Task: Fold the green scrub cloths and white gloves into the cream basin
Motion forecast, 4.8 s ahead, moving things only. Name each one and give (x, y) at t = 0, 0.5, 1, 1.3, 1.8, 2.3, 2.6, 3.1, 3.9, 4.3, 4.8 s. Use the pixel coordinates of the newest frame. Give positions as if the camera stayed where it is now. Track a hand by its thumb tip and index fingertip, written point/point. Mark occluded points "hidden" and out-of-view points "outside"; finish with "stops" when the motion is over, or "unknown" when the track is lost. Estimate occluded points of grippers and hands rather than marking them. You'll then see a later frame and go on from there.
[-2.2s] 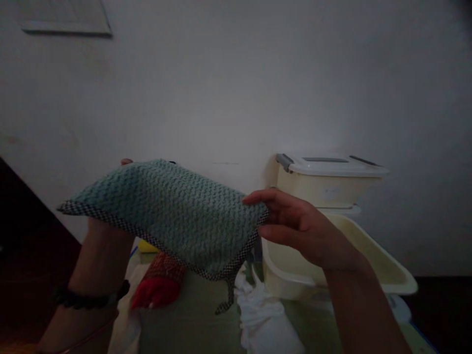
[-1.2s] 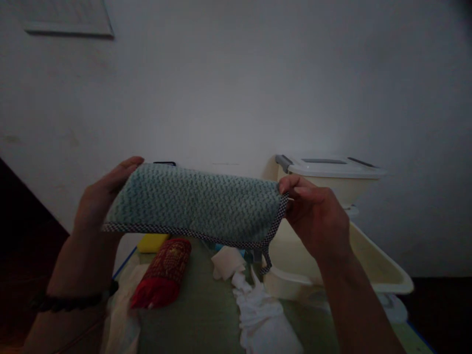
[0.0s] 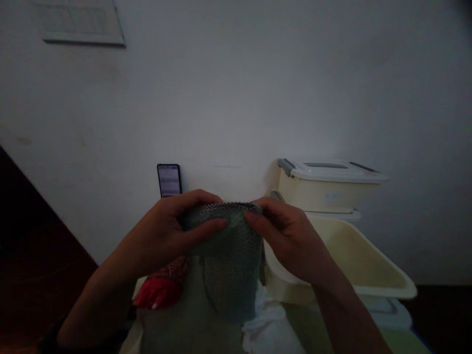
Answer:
green scrub cloth with checkered trim: (229, 254) (242, 240) (244, 241) (260, 231) (241, 231) (239, 236) (233, 234) (236, 232) (234, 213) (228, 216) (236, 213)
left hand: (223, 225)/(227, 213) (218, 199)/(217, 198) (203, 186)/(214, 183) (230, 221)/(239, 201) (224, 222)/(220, 174) (214, 214)/(216, 200) (208, 208)/(206, 197) (203, 200)/(188, 193) (198, 193)/(210, 187) (196, 185)/(210, 188) (208, 191)/(211, 186)
right hand: (245, 213)/(243, 225) (260, 197)/(263, 198) (247, 215)/(245, 224) (257, 199)/(256, 208) (261, 200)/(251, 185) (270, 210)/(264, 188) (262, 223)/(253, 221) (266, 203)/(278, 195) (280, 181)/(263, 190) (267, 193)/(263, 210) (271, 190)/(269, 205)

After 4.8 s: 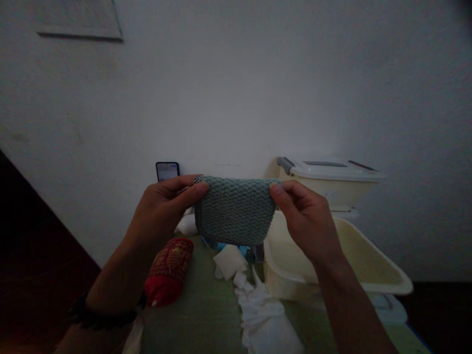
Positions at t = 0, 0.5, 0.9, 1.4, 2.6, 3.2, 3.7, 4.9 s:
green scrub cloth with checkered trim: (236, 210) (234, 210) (235, 212) (237, 221) (234, 248) (231, 255) (235, 250) (240, 227)
left hand: (208, 188)/(211, 183) (206, 183)/(205, 187) (206, 192)/(193, 195) (211, 187)/(204, 183) (239, 231)/(241, 231) (239, 237)/(244, 233) (222, 230)/(227, 226) (215, 184)/(211, 179)
right hand: (271, 187)/(268, 203) (268, 189)/(268, 199) (268, 194)/(277, 203) (272, 186)/(278, 191) (248, 224)/(257, 220) (245, 235)/(240, 229) (259, 225)/(258, 222) (249, 205)/(250, 197)

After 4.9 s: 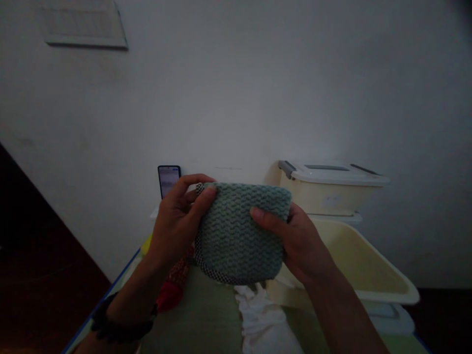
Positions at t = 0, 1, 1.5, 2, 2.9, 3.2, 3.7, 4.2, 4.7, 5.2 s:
green scrub cloth with checkered trim: (240, 233) (244, 233) (250, 219) (242, 224) (243, 218) (244, 212) (250, 212) (241, 228) (238, 229) (232, 234)
left hand: (216, 190)/(212, 185) (234, 219)/(233, 195) (225, 201)/(213, 173) (234, 231)/(232, 203) (233, 228)/(228, 195) (235, 223)/(231, 196) (236, 216)/(236, 208) (223, 222)/(227, 220) (235, 248)/(230, 227) (229, 245)/(229, 230)
right hand: (250, 212)/(251, 202) (262, 198)/(259, 197) (270, 197)/(276, 170) (249, 245)/(245, 194) (255, 239)/(249, 198) (260, 238)/(256, 191) (267, 225)/(256, 208) (260, 221)/(254, 207) (243, 224)/(245, 216) (244, 227)/(243, 212)

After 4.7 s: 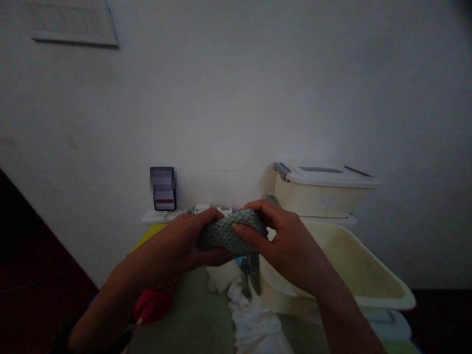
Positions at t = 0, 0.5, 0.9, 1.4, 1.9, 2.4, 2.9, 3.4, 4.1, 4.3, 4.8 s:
green scrub cloth with checkered trim: (231, 234) (225, 239) (227, 233) (228, 227) (241, 235) (233, 239) (233, 250) (237, 251) (223, 242) (224, 241) (289, 238)
left hand: (227, 254)/(223, 231) (221, 251)/(222, 234) (223, 266)/(231, 230) (219, 266)/(228, 239) (228, 237)/(230, 219) (221, 223)/(221, 218) (221, 228)/(217, 229) (217, 238)/(215, 238) (212, 212)/(210, 209) (212, 204)/(202, 198) (280, 217)/(267, 202)
right hand: (236, 229)/(238, 221) (236, 233)/(235, 216) (240, 226)/(239, 214) (249, 206)/(251, 202) (243, 228)/(241, 219) (234, 242)/(246, 229) (241, 227)/(240, 222) (240, 226)/(239, 221) (223, 255)/(225, 233) (233, 241)/(230, 251) (293, 241)/(291, 239)

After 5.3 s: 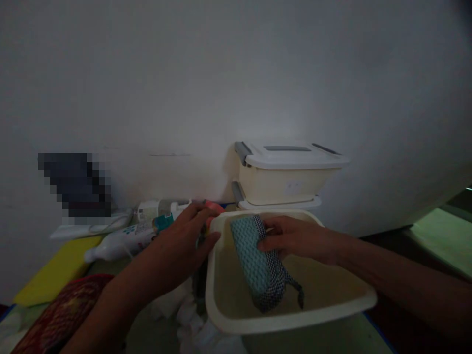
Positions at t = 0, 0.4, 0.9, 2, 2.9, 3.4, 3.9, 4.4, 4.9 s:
green scrub cloth with checkered trim: (258, 261) (241, 278) (238, 281) (231, 287) stops
green scrub cloth with checkered trim: hidden (170, 239) (170, 239) hidden (182, 239) (105, 274) (93, 303) (82, 301) (110, 298)
left hand: (218, 231)/(221, 218) (219, 232)/(228, 214) (215, 244)/(225, 239) (214, 228)/(220, 219) (167, 241)/(169, 230) (89, 236)/(102, 245) (6, 303)/(25, 306) (67, 260)/(85, 287) (96, 291)/(118, 279)
right hand: (259, 249)/(248, 245) (242, 271)/(229, 271) (238, 266)/(252, 272) (235, 275)/(234, 257) (154, 299)/(158, 296) (114, 304)/(129, 256) (153, 249)/(144, 260) (27, 328)/(92, 280) (95, 296)/(110, 246)

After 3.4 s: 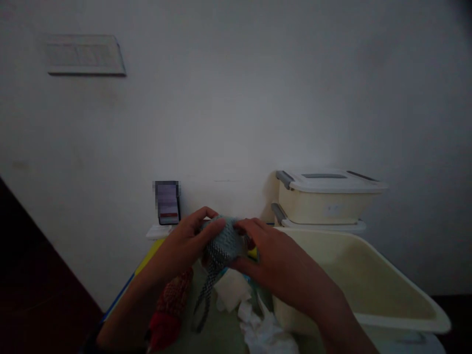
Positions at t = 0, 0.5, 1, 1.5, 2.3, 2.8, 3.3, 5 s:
green scrub cloth with checkered trim: (223, 246) (232, 253) (229, 250) (233, 256) (222, 238) (201, 257) (213, 287) (237, 267)
left hand: (225, 220)/(221, 229) (215, 239)/(213, 245) (227, 227)/(227, 245) (231, 248)/(235, 246) (200, 217)/(201, 218) (204, 213)/(193, 226) (205, 220)/(187, 230) (183, 197)/(187, 216)
right hand: (232, 262)/(232, 238) (257, 230)/(252, 236) (230, 247)/(231, 241) (236, 247)/(233, 227) (261, 228)/(265, 230) (230, 269)/(233, 238) (245, 254)/(237, 258) (273, 215)/(269, 206)

